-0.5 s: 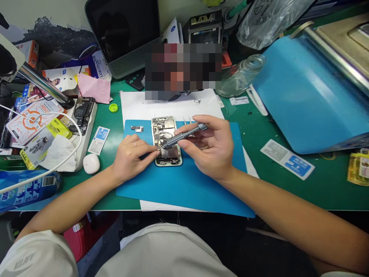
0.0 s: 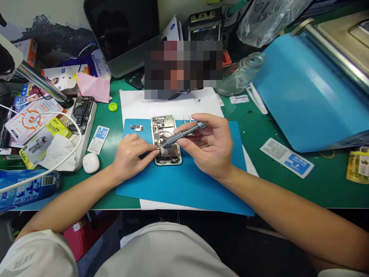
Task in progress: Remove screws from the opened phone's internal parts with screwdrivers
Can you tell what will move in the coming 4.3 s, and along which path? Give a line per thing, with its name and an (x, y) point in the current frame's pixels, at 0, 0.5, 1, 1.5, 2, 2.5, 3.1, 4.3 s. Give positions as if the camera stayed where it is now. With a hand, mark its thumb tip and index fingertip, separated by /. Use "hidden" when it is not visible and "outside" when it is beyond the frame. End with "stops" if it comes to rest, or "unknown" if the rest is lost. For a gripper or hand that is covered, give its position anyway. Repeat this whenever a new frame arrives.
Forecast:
dark grey precision screwdriver: (183, 135) (184, 134) (184, 134) (184, 134) (184, 134) (172, 150) (169, 152) (165, 152)
left hand: (160, 151)/(157, 151) (159, 150)/(158, 150) (159, 151)/(158, 149) (160, 151)/(159, 147) (154, 147)/(154, 149) (153, 155)/(151, 158) stops
right hand: (176, 144)/(191, 121) (178, 142)/(193, 119) (178, 142)/(194, 119) (177, 142)/(192, 119) (180, 142)/(195, 115) (168, 156)/(175, 140) (166, 157)/(169, 142) (166, 158)/(165, 143)

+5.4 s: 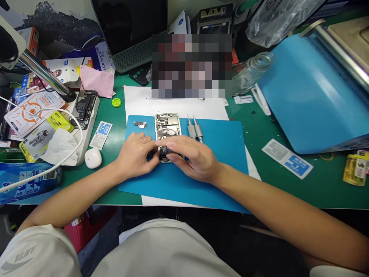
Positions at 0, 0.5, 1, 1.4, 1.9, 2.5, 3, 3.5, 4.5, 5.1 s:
dark grey precision screwdriver: (165, 151) (165, 149) (165, 149) (165, 150) (164, 152) (162, 153) (163, 154) (224, 111) (199, 134) (199, 133)
left hand: (156, 152)/(153, 155) (157, 152)/(152, 156) (157, 152)/(153, 155) (157, 151)/(152, 156) (157, 151)/(152, 156) (157, 152)/(152, 156) (157, 151)/(151, 156) (156, 148)/(154, 153) (149, 158)/(151, 155) (147, 186)/(145, 178)
right hand: (168, 157)/(166, 145) (170, 153)/(167, 144) (171, 154)/(167, 145) (172, 153)/(166, 146) (169, 154)/(165, 147) (168, 154)/(162, 150) (168, 155)/(161, 150) (217, 118)/(235, 98) (206, 149)/(198, 141) (200, 155)/(192, 141)

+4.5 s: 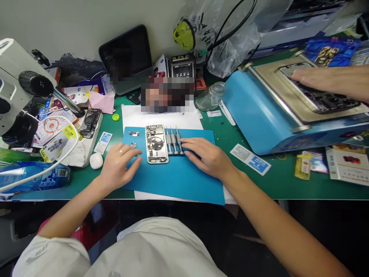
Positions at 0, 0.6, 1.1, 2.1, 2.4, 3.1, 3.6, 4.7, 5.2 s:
silver precision screwdriver: (168, 140) (168, 140) (168, 140) (172, 147) (182, 154) (193, 150) (192, 153) (183, 154) (149, 157)
left hand: (139, 158)/(142, 156) (141, 183)/(138, 176) (141, 183)/(139, 175) (136, 184)/(136, 174) (138, 183)/(137, 173) (138, 183)/(136, 173) (137, 184)/(135, 173) (141, 184)/(138, 175) (142, 184)/(139, 174)
right hand: (186, 153)/(179, 146) (182, 158)/(174, 147) (179, 158)/(171, 147) (179, 161)/(172, 160) (189, 156)/(181, 152) (205, 145)/(195, 141) (196, 151)/(191, 142) (182, 158)/(185, 145) (149, 163)/(144, 150)

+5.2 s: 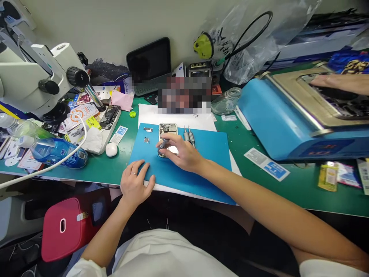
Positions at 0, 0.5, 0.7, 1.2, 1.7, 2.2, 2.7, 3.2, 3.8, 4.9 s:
silver precision screwdriver: (163, 144) (163, 145) (163, 144) (186, 126) (178, 131) (177, 131) (175, 133) (177, 132) stops
left hand: (151, 173)/(149, 164) (144, 163)/(147, 160) (142, 153)/(147, 152) (160, 147)/(161, 146) (165, 150)/(164, 147) stops
right hand: (161, 151)/(159, 137) (160, 153)/(158, 139) (161, 152)/(160, 137) (179, 132)/(189, 117) (175, 137)/(183, 122) (173, 137)/(180, 121) (172, 138)/(179, 123) (169, 140)/(179, 123) (171, 140)/(182, 122) (170, 140)/(183, 123)

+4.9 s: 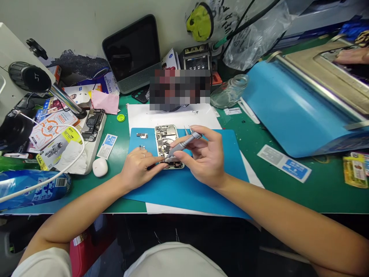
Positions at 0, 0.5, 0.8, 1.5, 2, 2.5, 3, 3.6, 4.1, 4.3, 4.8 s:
silver precision screwdriver: (183, 144) (182, 145) (182, 144) (182, 144) (184, 143) (173, 158) (171, 157) (171, 157) (168, 160) stops
left hand: (168, 164)/(164, 161) (167, 163)/(164, 162) (166, 163)/(164, 162) (166, 162)/(164, 162) (163, 163)/(161, 164) (162, 161)/(156, 165) stops
right hand: (174, 155)/(189, 132) (174, 155)/(188, 131) (173, 155)/(188, 132) (173, 154)/(188, 131) (175, 153)/(190, 128) (170, 163)/(172, 149) (169, 163)/(169, 148) (168, 163)/(168, 148) (174, 162)/(165, 155) stops

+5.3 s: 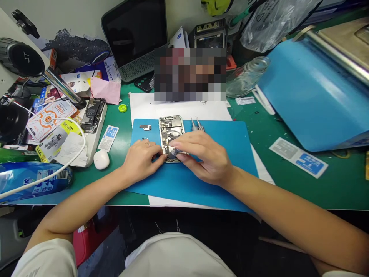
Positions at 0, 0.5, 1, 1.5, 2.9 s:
silver precision screwdriver: (175, 152) (173, 154) (173, 155) (172, 160) (204, 136)
left hand: (165, 153)/(159, 159) (166, 153)/(158, 159) (166, 153)/(158, 159) (167, 153)/(158, 159) (175, 115)/(175, 88)
right hand: (178, 153)/(170, 145) (177, 155)/(169, 148) (176, 158)/(169, 151) (175, 158)/(166, 154) (215, 147)/(200, 142)

